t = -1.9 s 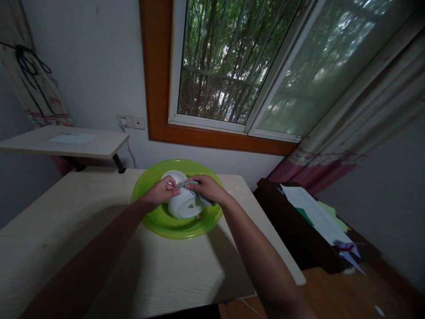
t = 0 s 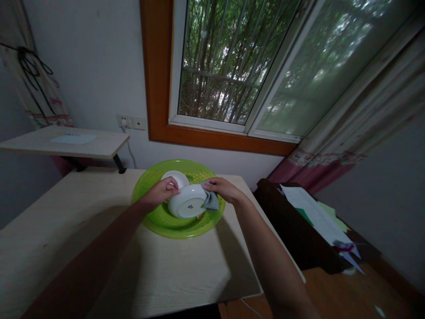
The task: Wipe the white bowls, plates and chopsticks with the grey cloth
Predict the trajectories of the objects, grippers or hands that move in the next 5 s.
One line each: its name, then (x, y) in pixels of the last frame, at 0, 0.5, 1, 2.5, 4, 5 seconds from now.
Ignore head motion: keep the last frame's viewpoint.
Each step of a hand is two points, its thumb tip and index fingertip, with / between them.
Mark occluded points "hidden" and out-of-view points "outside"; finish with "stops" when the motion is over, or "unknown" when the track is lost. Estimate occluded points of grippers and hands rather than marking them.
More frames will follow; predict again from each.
white bowl with red logo on its base: (188, 202) (186, 203) (189, 201) (187, 202) (182, 190) (179, 196)
grey cloth: (211, 198) (203, 197) (212, 196) (211, 197) (171, 183) (190, 204)
left hand: (181, 192)/(176, 189) (183, 192)/(178, 190) (184, 197)/(183, 197) (182, 194)/(181, 192) (172, 190)/(172, 187) (171, 189)/(172, 187)
right hand: (202, 187)/(201, 188) (186, 188)/(189, 190) (201, 185)/(200, 186) (203, 186)/(202, 187) (177, 196)/(169, 189) (186, 190)/(181, 183)

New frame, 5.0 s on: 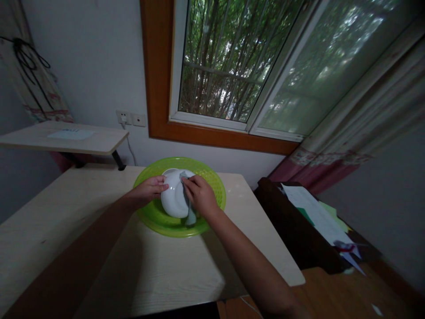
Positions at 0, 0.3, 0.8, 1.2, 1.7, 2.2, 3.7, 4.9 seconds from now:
white bowl with red logo on its base: (177, 194) (177, 195) (177, 195) (177, 200) stops
grey cloth: (189, 202) (181, 197) (187, 204) (192, 213) (190, 209) (190, 212) (192, 204) (191, 207)
left hand: (170, 186)/(171, 185) (169, 187)/(171, 185) (170, 189)/(172, 186) (172, 193)/(172, 191) stops
right hand: (184, 188)/(179, 180) (179, 197)/(171, 189) (183, 190)/(176, 182) (184, 189)/(176, 178) (187, 184)/(181, 176) (182, 190)/(176, 180) (193, 183)/(187, 179) (187, 189)/(181, 180)

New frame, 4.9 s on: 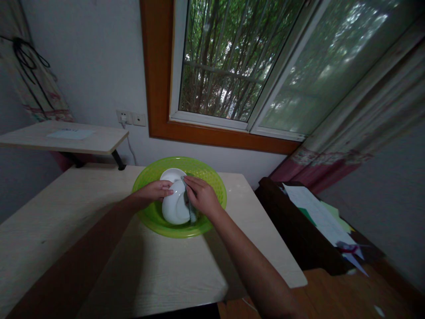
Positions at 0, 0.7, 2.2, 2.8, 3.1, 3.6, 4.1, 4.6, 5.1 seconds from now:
grey cloth: (191, 207) (191, 205) (189, 208) (189, 205) (190, 208) (190, 209) (193, 207) (191, 217) (191, 207)
left hand: (175, 193)/(176, 192) (175, 192)/(177, 191) (176, 193)/(178, 192) (176, 193)/(180, 191) (176, 193)/(179, 191) (178, 195)/(181, 194) (175, 201)/(183, 188) (176, 195)/(173, 180) (173, 202)/(177, 180)
right hand: (187, 189)/(181, 180) (197, 184)/(191, 178) (185, 194)/(175, 184) (194, 183)/(190, 178) (186, 191)/(179, 181) (184, 191)/(178, 183) (196, 183)/(192, 178) (180, 197)/(171, 189) (192, 185)/(188, 179)

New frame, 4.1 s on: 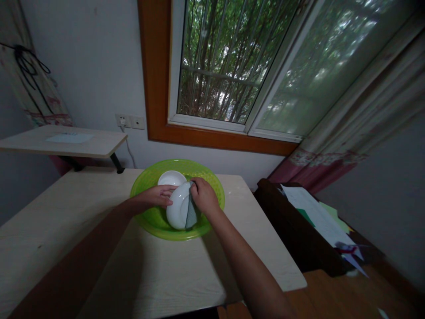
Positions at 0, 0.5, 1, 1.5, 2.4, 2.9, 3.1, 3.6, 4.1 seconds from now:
grey cloth: (191, 209) (189, 219) (189, 209) (188, 210) (191, 206) (183, 199) (181, 198) (189, 204) (189, 204)
left hand: (173, 204)/(181, 190) (174, 197)/(172, 183) (171, 204)/(175, 182) (173, 198)/(172, 183) (173, 202)/(167, 188) (172, 195)/(165, 185) (172, 195)/(165, 186) (172, 195)/(165, 188) (172, 199)/(167, 187)
right hand: (194, 185)/(190, 180) (178, 200)/(169, 192) (190, 187)/(186, 182) (183, 195)/(174, 187) (188, 189)/(182, 181) (183, 198)/(172, 190) (184, 198)/(171, 191) (189, 192)/(179, 181) (189, 190)/(181, 179)

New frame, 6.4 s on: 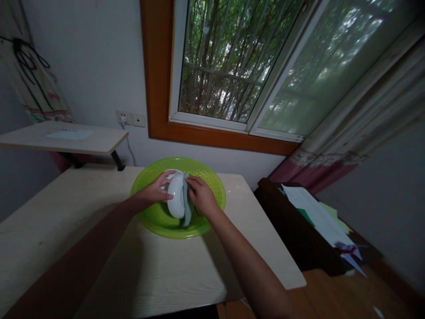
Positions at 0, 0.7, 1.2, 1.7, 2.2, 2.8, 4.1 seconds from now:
white bowl with red logo on its base: (177, 196) (176, 190) (177, 186) (174, 181) (172, 179) (176, 182) (177, 182)
grey cloth: (187, 201) (187, 197) (180, 200) (185, 200) (183, 204) (184, 198) (193, 195)
left hand: (174, 197)/(175, 173) (168, 188)/(163, 175) (166, 185)/(160, 174) (161, 181)/(152, 174) (159, 178)/(150, 174) (161, 183)/(151, 177) (162, 185)/(151, 180)
right hand: (191, 189)/(183, 180) (192, 187)/(184, 178) (184, 193)/(175, 186) (196, 184)/(192, 180) (185, 194)/(181, 191) (191, 184)/(186, 180) (197, 186)/(192, 185)

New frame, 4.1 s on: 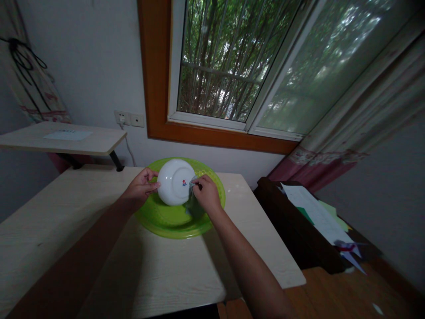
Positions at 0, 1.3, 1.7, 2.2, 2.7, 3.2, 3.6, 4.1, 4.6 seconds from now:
white bowl with red logo on its base: (176, 182) (172, 205) (173, 204) (175, 201) stops
grey cloth: (193, 195) (179, 203) (181, 203) (186, 205) (188, 201) stops
left hand: (161, 185)/(150, 180) (169, 194)/(160, 187) (170, 192)/(161, 186) (173, 190)/(166, 185) (174, 193)/(174, 179) (175, 190)/(175, 190) (175, 191)/(178, 181) (174, 190)/(174, 185) (173, 190)/(175, 188)
right hand: (196, 186)/(191, 184) (180, 196)/(172, 191) (181, 195)/(172, 190) (193, 183)/(188, 179) (188, 186)/(182, 182) (184, 191)/(177, 186) (191, 185)/(186, 180) (191, 184)/(186, 180) (189, 187)/(183, 183)

